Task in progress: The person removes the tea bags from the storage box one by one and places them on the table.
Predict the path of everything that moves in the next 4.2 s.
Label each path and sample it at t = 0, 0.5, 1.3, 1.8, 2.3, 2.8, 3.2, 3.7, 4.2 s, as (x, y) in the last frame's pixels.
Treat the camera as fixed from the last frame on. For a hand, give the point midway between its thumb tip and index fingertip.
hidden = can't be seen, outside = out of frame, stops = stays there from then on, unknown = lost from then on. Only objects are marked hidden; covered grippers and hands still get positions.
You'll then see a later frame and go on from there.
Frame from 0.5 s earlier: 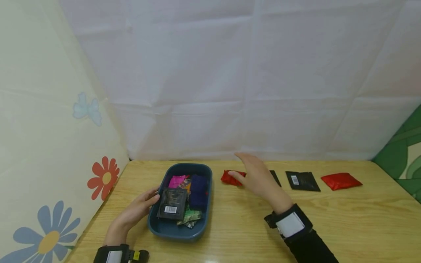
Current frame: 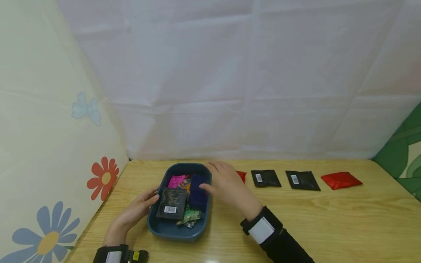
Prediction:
black tea bag with barcode: (172, 204) (172, 204) (168, 203) (168, 202) (169, 202) (174, 195) (186, 185) (202, 186) (217, 187)
right hand: (210, 175) (187, 191) (177, 209) (179, 209) (179, 208) (184, 200) (194, 191) unknown

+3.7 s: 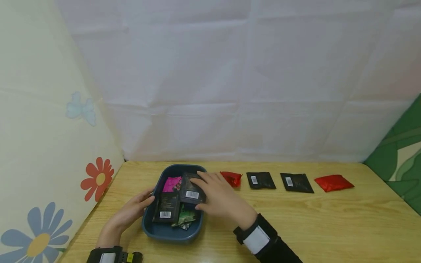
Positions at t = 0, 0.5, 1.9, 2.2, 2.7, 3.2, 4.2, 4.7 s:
black tea bag with barcode: (197, 187) (213, 188) (225, 202) (225, 204) (227, 205) stops

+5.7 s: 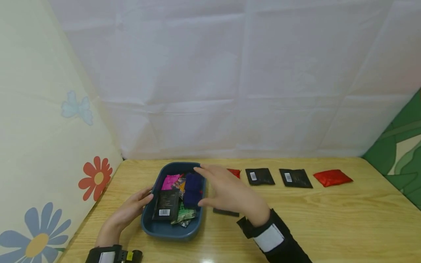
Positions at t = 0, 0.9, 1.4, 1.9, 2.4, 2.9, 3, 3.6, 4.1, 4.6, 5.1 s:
dark purple tea packet: (193, 191) (193, 191) (190, 186) (191, 186) (191, 184) (193, 181) (193, 181) (180, 180) (181, 179) (192, 180) (206, 182)
right hand: (204, 186) (183, 205) (193, 198) (195, 200) (195, 199) (197, 195) (196, 194) (191, 185) (191, 184) (205, 187) (220, 190)

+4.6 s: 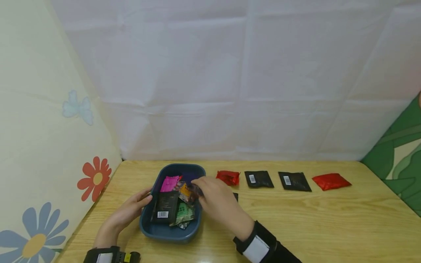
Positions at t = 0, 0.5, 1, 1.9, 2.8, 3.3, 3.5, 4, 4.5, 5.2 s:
dark purple tea packet: (191, 182) (205, 184) (224, 184) (256, 177) (250, 196) (252, 200) (252, 200) (256, 202) stops
right hand: (204, 189) (219, 192) (237, 194) (269, 185) (263, 204) (257, 213) (257, 211) (252, 204) (243, 199) (214, 200)

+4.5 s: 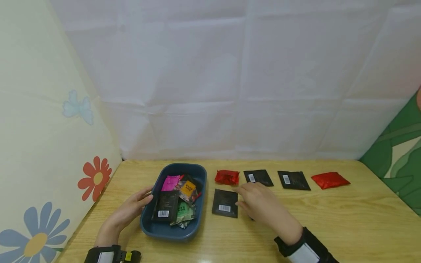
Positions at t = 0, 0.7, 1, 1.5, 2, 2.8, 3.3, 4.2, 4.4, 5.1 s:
black tea bag with barcode: (166, 206) (166, 206) (166, 206) (166, 206) (166, 206) (164, 206) (164, 206) (166, 202) (169, 200) (176, 203)
right hand: (243, 198) (215, 199) (203, 202) (190, 203) (172, 203) (176, 207) (176, 211) (177, 205) (179, 202) (186, 208)

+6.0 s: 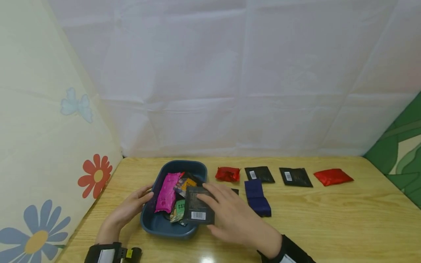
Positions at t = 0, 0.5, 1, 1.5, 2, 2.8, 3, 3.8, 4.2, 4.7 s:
black tea bag with barcode: (199, 205) (219, 204) (239, 197) (261, 191) (280, 193) (291, 201) (291, 201) (292, 201) (288, 206) (288, 206)
right hand: (211, 212) (230, 211) (248, 202) (272, 195) (290, 196) (302, 205) (302, 205) (303, 205) (299, 187) (270, 183)

